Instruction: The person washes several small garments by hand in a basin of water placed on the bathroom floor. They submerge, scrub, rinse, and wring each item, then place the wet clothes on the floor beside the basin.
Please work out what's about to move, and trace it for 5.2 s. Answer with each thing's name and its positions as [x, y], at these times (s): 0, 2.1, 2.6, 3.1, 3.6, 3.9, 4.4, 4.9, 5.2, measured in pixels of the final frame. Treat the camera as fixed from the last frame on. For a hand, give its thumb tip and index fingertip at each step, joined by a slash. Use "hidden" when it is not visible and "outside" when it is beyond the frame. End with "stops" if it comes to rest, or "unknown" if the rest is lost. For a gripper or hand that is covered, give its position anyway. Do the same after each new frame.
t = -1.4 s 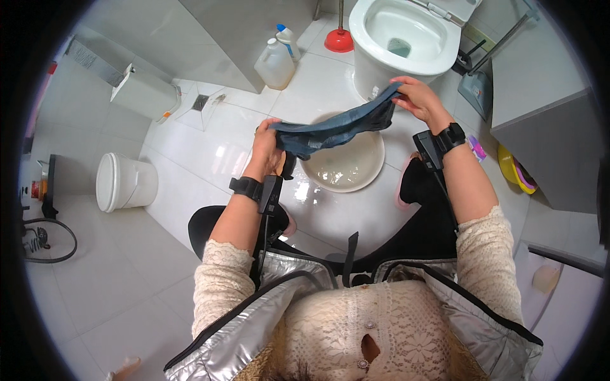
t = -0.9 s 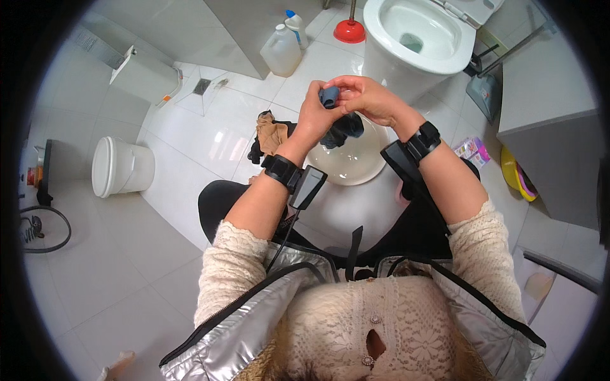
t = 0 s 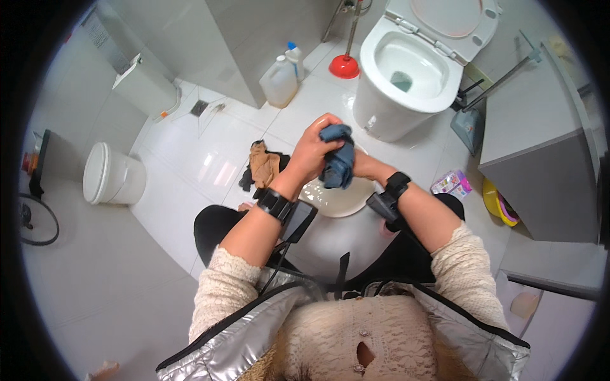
blue underwear: [337, 156] [333, 145] [340, 141] [350, 145] [349, 162] [354, 173] [341, 168] [327, 185] [335, 170]
left hand: [340, 143]/[339, 127] [337, 133]/[337, 130] [344, 140]/[353, 144] [330, 130]/[357, 132] [360, 169]/[350, 170] [364, 177]/[349, 178] [345, 162]/[343, 166] [333, 164]/[342, 183] [324, 157]/[338, 178]
right hand: [331, 169]/[329, 144] [334, 176]/[340, 169] [339, 163]/[340, 162] [371, 119]/[348, 123] [337, 137]/[342, 143] [341, 149]/[346, 154] [339, 148]/[341, 132] [337, 181]/[329, 165] [355, 165]/[349, 158]

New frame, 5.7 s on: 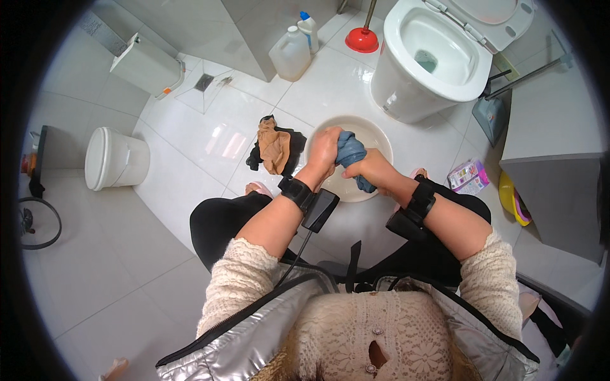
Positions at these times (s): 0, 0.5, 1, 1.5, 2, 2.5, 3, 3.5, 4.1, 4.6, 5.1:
blue underwear: [351, 154] [356, 144] [343, 147] [365, 162] [366, 172] [188, 119] [182, 175] [205, 173] [215, 172] stops
left hand: [340, 132]/[345, 136] [342, 123]/[353, 138] [352, 141]/[357, 144] [382, 163]/[377, 166] [379, 183]/[367, 182] [196, 100]/[210, 102] [187, 167]/[189, 169] [210, 177]/[205, 172] [219, 180]/[214, 173] [243, 158]/[236, 151] [276, 159]/[269, 157]
right hand: [347, 172]/[349, 168] [356, 161]/[354, 160] [355, 150]/[357, 149] [355, 132]/[359, 134] [355, 140]/[359, 152] [379, 114]/[370, 122] [396, 160]/[396, 163] [394, 167]/[393, 170] [397, 176]/[395, 178] [393, 177]/[391, 179] [392, 182]/[389, 184]

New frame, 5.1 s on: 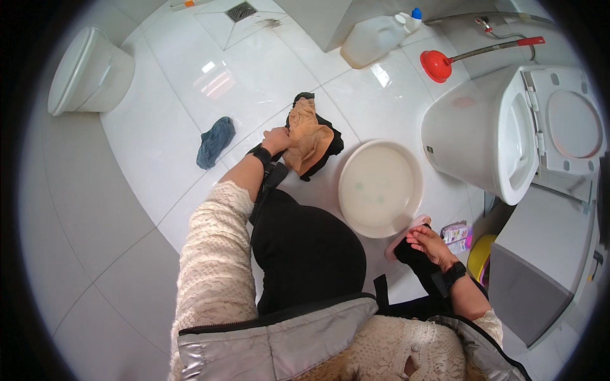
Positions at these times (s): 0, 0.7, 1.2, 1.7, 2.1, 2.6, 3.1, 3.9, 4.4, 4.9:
black garment: [329, 141] [331, 141] [299, 124] [292, 129] [322, 133] [520, 248] [414, 204] [374, 181] [377, 179] [382, 191]
tan garment: [307, 136] [307, 141] [317, 133] [298, 118] [319, 136] stops
left hand: [297, 147]/[287, 139] [299, 142]/[295, 133] [308, 129]/[310, 118] [294, 101]/[290, 101] [287, 59]/[291, 64] [559, 175]/[550, 172] [407, 186]/[405, 181] [355, 211]/[363, 182] [369, 183]/[354, 177] [374, 177]/[373, 181]
right hand: [416, 233]/[411, 231] [411, 234]/[406, 231] [402, 224]/[397, 222] [399, 221]/[396, 218] [399, 217]/[396, 212] [438, 213]/[481, 171] [416, 201]/[420, 190] [374, 203]/[365, 180] [378, 185]/[377, 174] [377, 192]/[379, 188]

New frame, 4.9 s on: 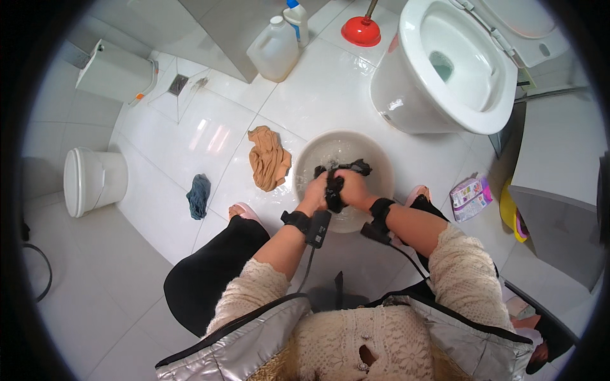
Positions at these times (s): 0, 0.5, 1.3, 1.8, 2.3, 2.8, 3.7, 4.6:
left hand: [332, 173]/[337, 177] [330, 199]/[317, 184] [330, 170]/[339, 173] [326, 180]/[330, 186] [329, 175]/[322, 176] [332, 173]/[339, 178] [331, 195]/[324, 188] [335, 173]/[342, 174]
right hand: [334, 187]/[336, 182] [355, 206]/[338, 176] [333, 180]/[334, 175] [353, 196]/[336, 170] [346, 192]/[342, 175] [329, 195]/[328, 184] [355, 197]/[342, 182] [342, 175]/[341, 170]

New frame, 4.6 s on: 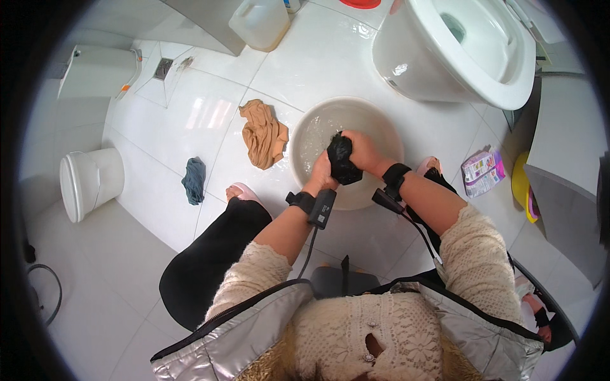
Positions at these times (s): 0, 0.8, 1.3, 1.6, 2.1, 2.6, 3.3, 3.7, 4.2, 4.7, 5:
black garment: [343, 159] [341, 154] [336, 163] [346, 155] [337, 147] [328, 160] [341, 154] [336, 158] [329, 167] [346, 157] [335, 157]
left hand: [337, 146]/[344, 147] [341, 154]/[327, 152] [342, 161]/[343, 150] [338, 149]/[338, 146] [339, 172]/[330, 160] [328, 137]/[345, 145] [341, 156]/[334, 146] [333, 161]/[320, 155] [324, 141]/[336, 144] [333, 153]/[333, 152] [333, 164]/[321, 152]
right hand: [344, 148]/[343, 143] [357, 163]/[353, 150] [331, 161]/[331, 156] [360, 155]/[353, 147] [357, 176]/[343, 156] [333, 169]/[330, 162] [365, 163]/[359, 147] [356, 173]/[350, 157] [331, 170]/[328, 164] [360, 150]/[356, 134] [356, 181]/[345, 154]

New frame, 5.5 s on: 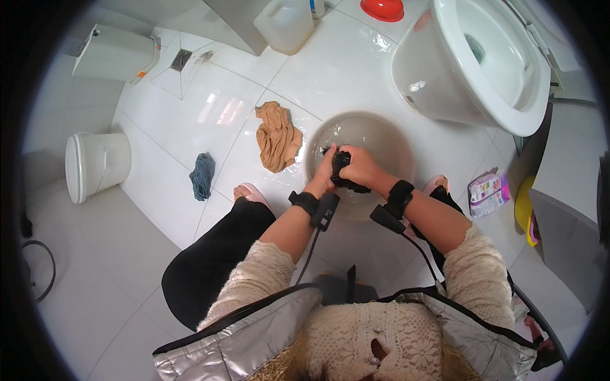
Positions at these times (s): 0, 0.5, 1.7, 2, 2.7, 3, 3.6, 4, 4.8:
black garment: [341, 168] [365, 166] [338, 172] [351, 167] [353, 168] [353, 162] [351, 166] [354, 161] [348, 154]
left hand: [334, 144]/[349, 154] [352, 164]/[357, 158] [341, 159]/[353, 157] [344, 157]/[349, 154] [349, 176]/[343, 166] [350, 162]/[349, 166] [344, 146]/[354, 151] [335, 153]/[332, 156] [336, 145]/[352, 149]
right hand: [344, 169]/[341, 161] [371, 155]/[365, 136] [343, 177]/[336, 166] [352, 159]/[350, 153] [369, 196]/[354, 168] [361, 165]/[359, 151] [350, 163]/[350, 150] [375, 174]/[365, 146] [350, 161]/[345, 160]

